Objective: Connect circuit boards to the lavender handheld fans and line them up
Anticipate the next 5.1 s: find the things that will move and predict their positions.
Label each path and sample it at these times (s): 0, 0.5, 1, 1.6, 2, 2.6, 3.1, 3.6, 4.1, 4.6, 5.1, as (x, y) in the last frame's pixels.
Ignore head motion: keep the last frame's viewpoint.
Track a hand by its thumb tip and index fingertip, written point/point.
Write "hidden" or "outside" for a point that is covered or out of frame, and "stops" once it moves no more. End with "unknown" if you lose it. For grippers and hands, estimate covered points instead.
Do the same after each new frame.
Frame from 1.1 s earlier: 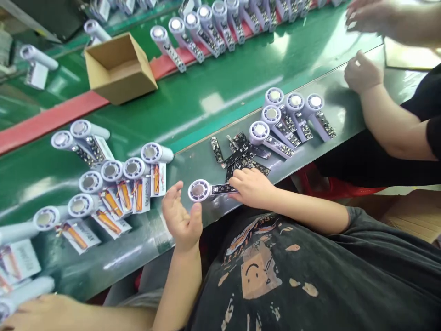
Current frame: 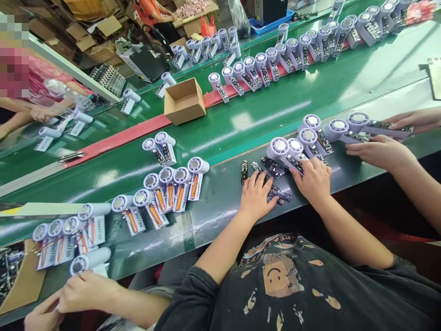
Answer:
lavender handheld fan: (285, 154) (290, 152) (284, 156) (285, 158) (282, 161) (289, 162) (330, 148) (332, 137) stops
lavender handheld fan: (300, 153) (303, 147) (303, 149) (301, 151) (298, 152) (302, 155) (346, 134) (352, 136) stops
lavender handheld fan: (313, 143) (313, 143) (313, 143) (313, 143) (313, 143) (313, 146) (348, 136) (360, 123) (367, 129) stops
lavender handheld fan: (317, 130) (317, 130) (317, 130) (317, 130) (317, 130) (317, 130) (352, 118) (363, 117) (375, 116) stops
lavender handheld fan: (196, 175) (196, 175) (196, 175) (196, 175) (196, 175) (196, 175) (196, 175) (196, 175) (202, 177) (228, 183) (229, 187)
narrow black circuit board: (294, 163) (298, 161) (291, 164) (292, 167) (290, 169) (293, 169) (330, 157) (344, 145) stops
left hand: (277, 197)/(272, 179) (289, 186)/(286, 167) (275, 191)/(276, 180) (279, 189)/(279, 175) (275, 167)/(277, 147) (283, 169)/(296, 146) (323, 153)/(337, 136) (303, 165)/(306, 145) (212, 198)/(204, 195) (220, 207)/(222, 197) (230, 194)/(234, 187)
right hand: (291, 168)/(299, 165) (296, 165)/(303, 161) (290, 169)/(296, 168) (306, 162)/(309, 159) (303, 163)/(298, 161) (322, 145)/(337, 125) (327, 159)/(346, 131) (344, 159)/(356, 126) (260, 204)/(255, 192) (266, 191)/(264, 180) (269, 177)/(260, 177)

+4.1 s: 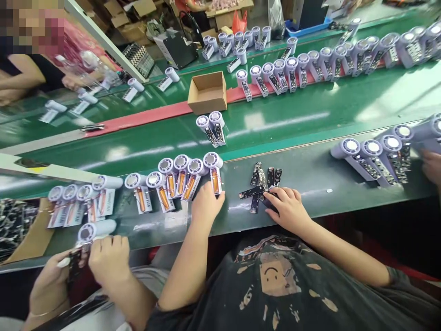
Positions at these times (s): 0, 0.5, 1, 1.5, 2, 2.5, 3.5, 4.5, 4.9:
lavender handheld fan: (214, 170) (240, 181) (240, 185) (245, 195) (241, 196) stops
narrow black circuit board: hidden hidden (269, 184) (280, 174) (257, 225) (241, 215) (232, 212) (233, 221) (234, 214)
left hand: (221, 192)/(214, 187) (230, 203)/(232, 193) (240, 192)/(245, 186) (247, 196)/(248, 196) (233, 203)/(234, 202) (243, 223)/(242, 206) (241, 207)/(240, 209) (237, 214)/(234, 206) (237, 213)/(233, 206)
right hand: (267, 208)/(265, 194) (276, 196)/(275, 184) (281, 182)/(272, 181) (289, 177)/(283, 174) (275, 229)/(266, 229) (256, 224)/(245, 223) (243, 206)/(241, 206) (242, 204)/(241, 205) (240, 206)/(244, 211)

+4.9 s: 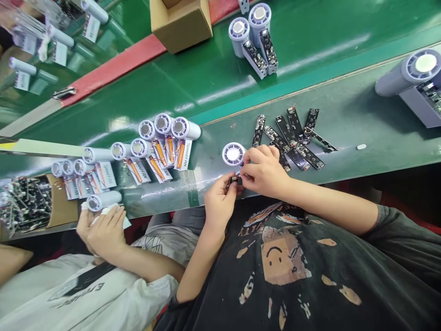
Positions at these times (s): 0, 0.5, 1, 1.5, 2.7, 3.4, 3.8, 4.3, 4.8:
narrow black circuit board: (235, 182) (236, 178) (238, 180) (234, 181) (238, 183) (240, 180) (243, 191) (243, 181) (243, 176)
left hand: (237, 182)/(234, 174) (235, 180)/(238, 170) (239, 184)/(238, 168) (238, 183)/(239, 168) (242, 180)/(243, 182) (243, 180)/(234, 171) (242, 179)/(237, 174) (246, 179)/(240, 173) (248, 177)/(243, 172)
right hand: (241, 173)/(246, 178) (242, 173)/(246, 178) (242, 171)/(246, 178) (255, 178)/(247, 161) (247, 179)/(247, 182) (246, 173)/(245, 176) (244, 173)/(248, 175) stops

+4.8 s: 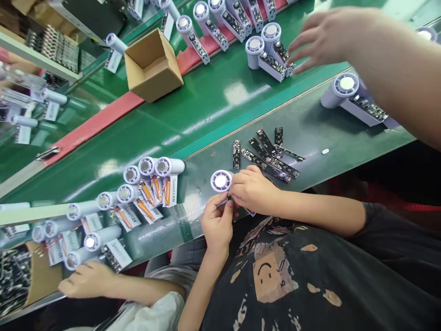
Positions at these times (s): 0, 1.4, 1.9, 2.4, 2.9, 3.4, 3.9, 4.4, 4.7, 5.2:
narrow black circuit board: (228, 200) (225, 204) (223, 204) (225, 204) (225, 203) (222, 203) (226, 204) (224, 201) (227, 204) (239, 208)
left hand: (232, 200)/(228, 196) (229, 200)/(230, 196) (229, 205)/(224, 197) (227, 207)/(225, 199) (225, 204)/(221, 195) (226, 201)/(227, 198) (227, 202)/(220, 198) (226, 200)/(225, 198) (229, 204)/(228, 199) (222, 233)/(227, 195)
right hand: (230, 194)/(235, 196) (233, 197)/(231, 198) (230, 196)/(231, 198) (229, 197)/(232, 199) (229, 196)/(230, 200) (230, 197)/(231, 199) (232, 195)/(232, 198) (230, 196)/(233, 199) (232, 199)/(234, 203) (237, 226)/(249, 218)

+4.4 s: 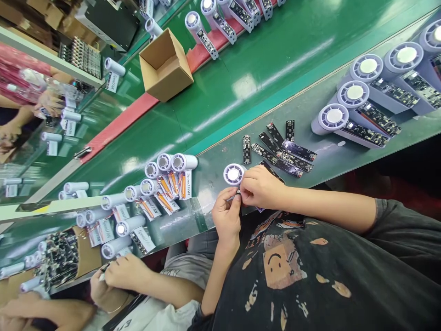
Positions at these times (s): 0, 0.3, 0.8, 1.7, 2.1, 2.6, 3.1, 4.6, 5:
narrow black circuit board: (236, 195) (239, 197) (250, 201) (260, 199) (260, 194) (260, 193) (261, 193) (261, 192) (264, 189)
left hand: (238, 193)/(237, 191) (241, 198)/(240, 192) (235, 224)/(239, 188) (240, 192)/(246, 188) (240, 196)/(242, 192) (238, 184)/(243, 184) (244, 187)/(247, 188) (236, 180)/(242, 163) (247, 190)/(248, 185)
right hand: (242, 190)/(244, 193) (243, 193)/(246, 196) (249, 218)/(261, 212) (252, 198)/(253, 204) (248, 191)/(252, 196) (248, 187)/(250, 192) (249, 187)/(253, 190) (252, 192)/(256, 188) (255, 187)/(259, 181)

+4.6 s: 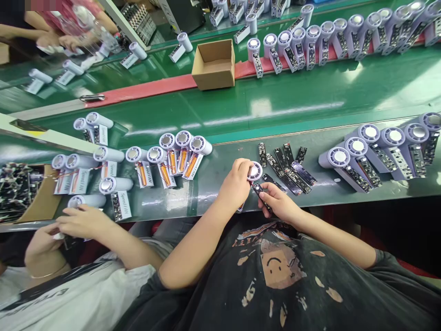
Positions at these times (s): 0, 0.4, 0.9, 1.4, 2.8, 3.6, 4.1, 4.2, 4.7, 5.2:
lavender handheld fan: (250, 179) (251, 181) (252, 179) (252, 179) (252, 178) (255, 185) (259, 187) (259, 187) (258, 186) (254, 185)
narrow black circuit board: (263, 197) (267, 195) (270, 192) (264, 190) (269, 185) (263, 184) (270, 186) stops
left hand: (244, 179)/(254, 167) (250, 191)/(252, 187) (254, 184)/(253, 185) (247, 181)/(247, 175) (246, 187)/(257, 177) (254, 186)/(258, 175) (256, 187)/(260, 184) (259, 188)/(261, 184) (262, 186)/(263, 184) (259, 195)/(264, 186)
right hand: (257, 193)/(258, 192) (261, 190)/(262, 187) (263, 184)/(265, 185) (263, 190)/(259, 180) (270, 187)/(263, 175) (265, 188)/(260, 176) (279, 190)/(274, 184) (278, 189)/(274, 184) (271, 188)/(269, 183) (271, 190)/(270, 183)

